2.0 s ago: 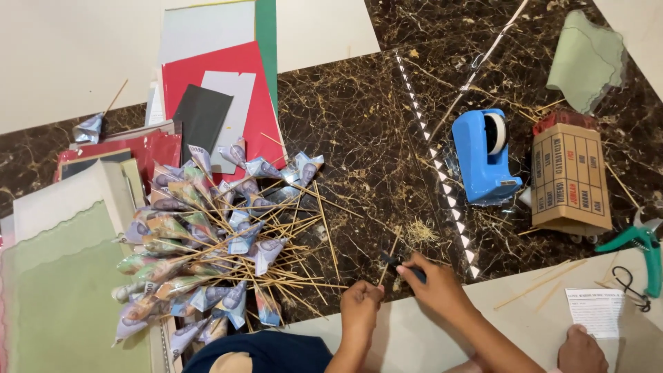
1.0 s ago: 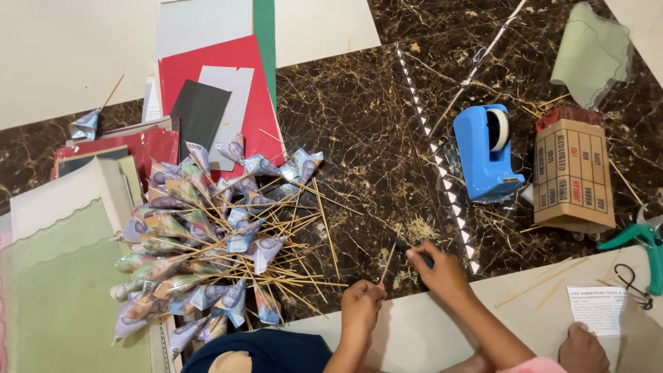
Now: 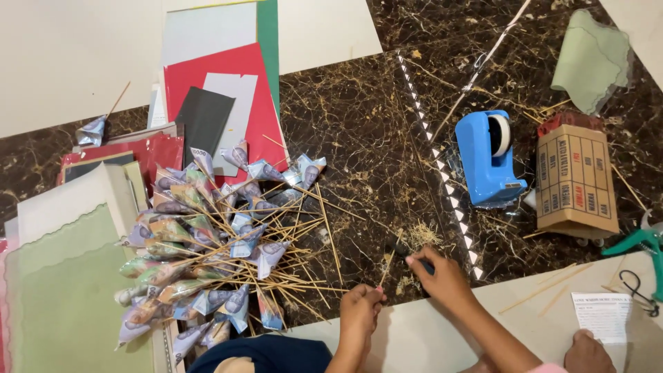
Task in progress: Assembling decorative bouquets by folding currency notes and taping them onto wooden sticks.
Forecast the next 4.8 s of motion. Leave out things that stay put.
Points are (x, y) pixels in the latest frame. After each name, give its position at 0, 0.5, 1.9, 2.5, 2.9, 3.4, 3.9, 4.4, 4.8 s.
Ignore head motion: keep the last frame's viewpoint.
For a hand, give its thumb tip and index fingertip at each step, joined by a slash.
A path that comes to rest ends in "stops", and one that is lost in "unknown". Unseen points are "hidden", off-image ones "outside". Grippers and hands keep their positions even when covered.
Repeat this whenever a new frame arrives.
black utility knife: (417, 260) (420, 260) (422, 245) (424, 244) (422, 245) (422, 247) (420, 245) (415, 247) (417, 253)
right hand: (411, 261)/(413, 262) (412, 260)/(416, 263) (414, 244)/(418, 244) (415, 245)/(419, 244) (414, 244)/(417, 243) (414, 245)/(418, 246) (412, 245)/(416, 244) (408, 247)/(413, 247) (409, 252)/(412, 251)

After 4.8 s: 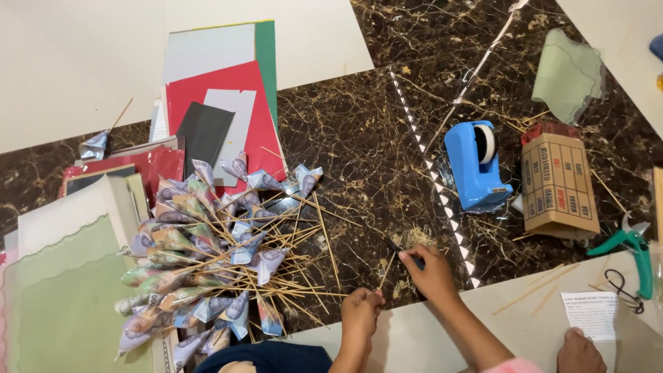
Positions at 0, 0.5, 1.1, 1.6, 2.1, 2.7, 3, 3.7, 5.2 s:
black utility knife: (411, 258) (414, 267) (414, 266) (417, 263) (409, 262) (409, 266) (418, 251) (442, 275) (434, 280)
thin wooden stick: (387, 269) (385, 272) (386, 270) (386, 270) (384, 272) (383, 272) (386, 265) (412, 244) (412, 232)
left hand: (375, 297)/(381, 301) (375, 297)/(380, 303) (375, 294)/(381, 303) (376, 295)/(382, 302) (373, 295)/(380, 301) (374, 295)/(380, 299) (374, 295)/(382, 300) (384, 285)/(389, 295) (393, 282)/(399, 290)
right hand: (403, 257)/(406, 256) (403, 266)/(406, 265) (405, 263)/(407, 266) (408, 262)/(410, 262) (399, 263)/(403, 262) (400, 266)/(403, 265) (408, 249)/(412, 249) (429, 253)/(421, 246) (413, 264)/(413, 254)

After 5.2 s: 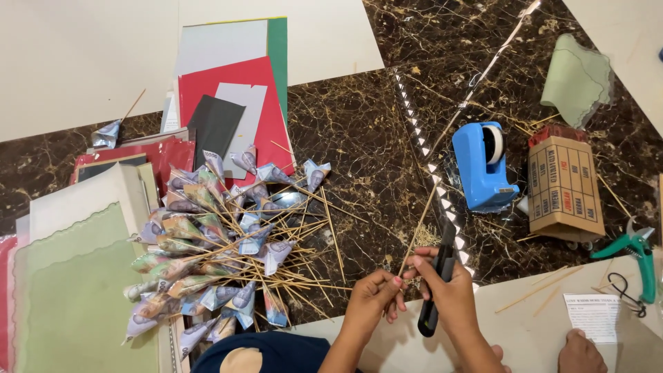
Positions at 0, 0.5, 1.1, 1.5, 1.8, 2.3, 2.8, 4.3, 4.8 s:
black utility knife: (438, 278) (427, 286) (415, 273) (401, 287) (399, 290) (406, 278) (400, 283) stops
thin wooden stick: (417, 230) (392, 266) (385, 263) stops
left hand: (397, 279)/(403, 287) (380, 274)/(388, 275) (377, 289)/(385, 288) (375, 288)/(381, 290) (378, 288)/(383, 291) (377, 291)/(381, 296) (375, 288)/(382, 289) stops
right hand: (418, 261)/(418, 252) (396, 276)/(398, 265) (414, 259)/(407, 268) (397, 291)/(393, 281) (395, 297)/(390, 288) (399, 278)/(396, 270) (393, 286)/(390, 278) stops

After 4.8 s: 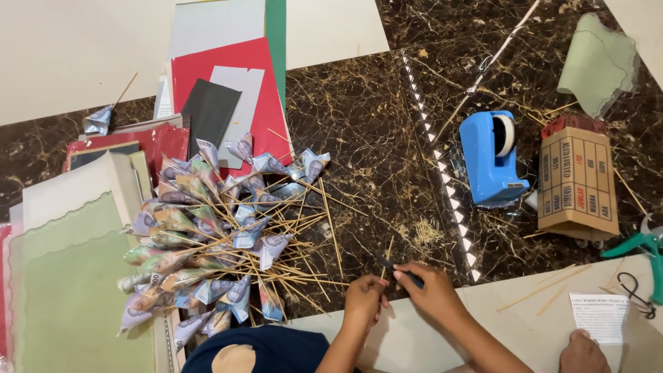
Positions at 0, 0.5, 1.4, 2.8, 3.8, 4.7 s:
black utility knife: (405, 275) (412, 264) (409, 267) (409, 254) (412, 256) hidden
thin wooden stick: (387, 257) (387, 260) (388, 261) (388, 263) (388, 264) (403, 239)
right hand: (400, 278)/(397, 268) (403, 265)/(403, 258) (402, 269)/(401, 263) (403, 256)/(403, 250) (403, 257)/(405, 251) (438, 249)/(437, 243)

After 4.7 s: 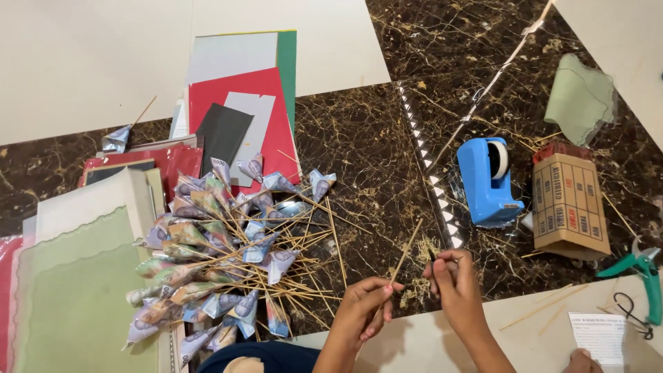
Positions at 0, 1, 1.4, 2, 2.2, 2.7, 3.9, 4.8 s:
black utility knife: hidden (552, 326) (550, 322) (532, 308) (539, 288) (517, 240) (640, 247) (642, 209)
thin wooden stick: (405, 253) (311, 227) hidden hidden hidden hidden hidden hidden
printed brown cardboard box: (569, 202) (569, 202) (569, 202) (569, 202) (569, 202) (569, 202) (607, 191) (632, 150)
small bunch of wooden sticks: (549, 301) (536, 310) (546, 279) (526, 269) (524, 264) hidden (514, 281) (514, 281)
left hand: (387, 287)/(400, 287) (315, 258)/(308, 238) (312, 256)/(308, 242) (308, 249)/(298, 242) (307, 250)/(300, 243) (304, 249)/(295, 246) (296, 250)/(287, 249) (291, 251)/(286, 245)
right hand: (438, 262)/(436, 258) (542, 301)/(553, 305) (526, 301)/(542, 303) (517, 292)/(515, 292) (521, 278)/(523, 281) (510, 242)/(508, 242) (645, 226)/(639, 231) outside

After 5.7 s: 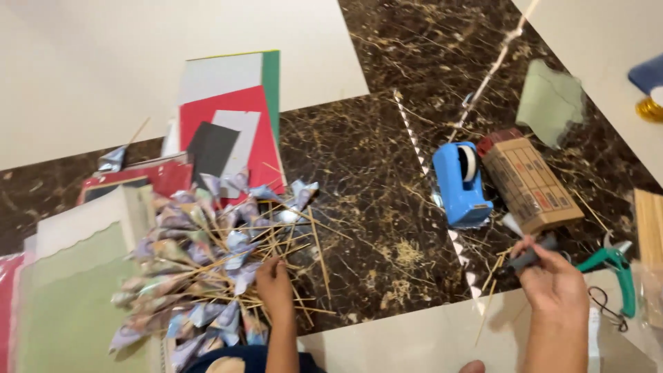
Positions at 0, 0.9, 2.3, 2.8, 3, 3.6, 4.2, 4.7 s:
black utility knife: (526, 257) (480, 257) (515, 319) (516, 314) (516, 312) (516, 306) stops
blue tape dispenser: (461, 184) (461, 184) (461, 184) (425, 197) (426, 193) (378, 181) stops
left hand: (281, 265)/(279, 260) (307, 276)/(304, 271) (300, 291)/(286, 282) (301, 293)/(290, 283) (302, 290)/(292, 280) (302, 291)/(292, 283) (292, 287)/(279, 282) (286, 293)/(276, 283)
right hand: (540, 252)/(537, 243) (484, 260)/(471, 219) (546, 323)/(553, 323) (416, 219)/(447, 210) (420, 212)/(440, 210) (370, 200)/(397, 190) (630, 239)/(649, 234) (520, 253)/(521, 250)

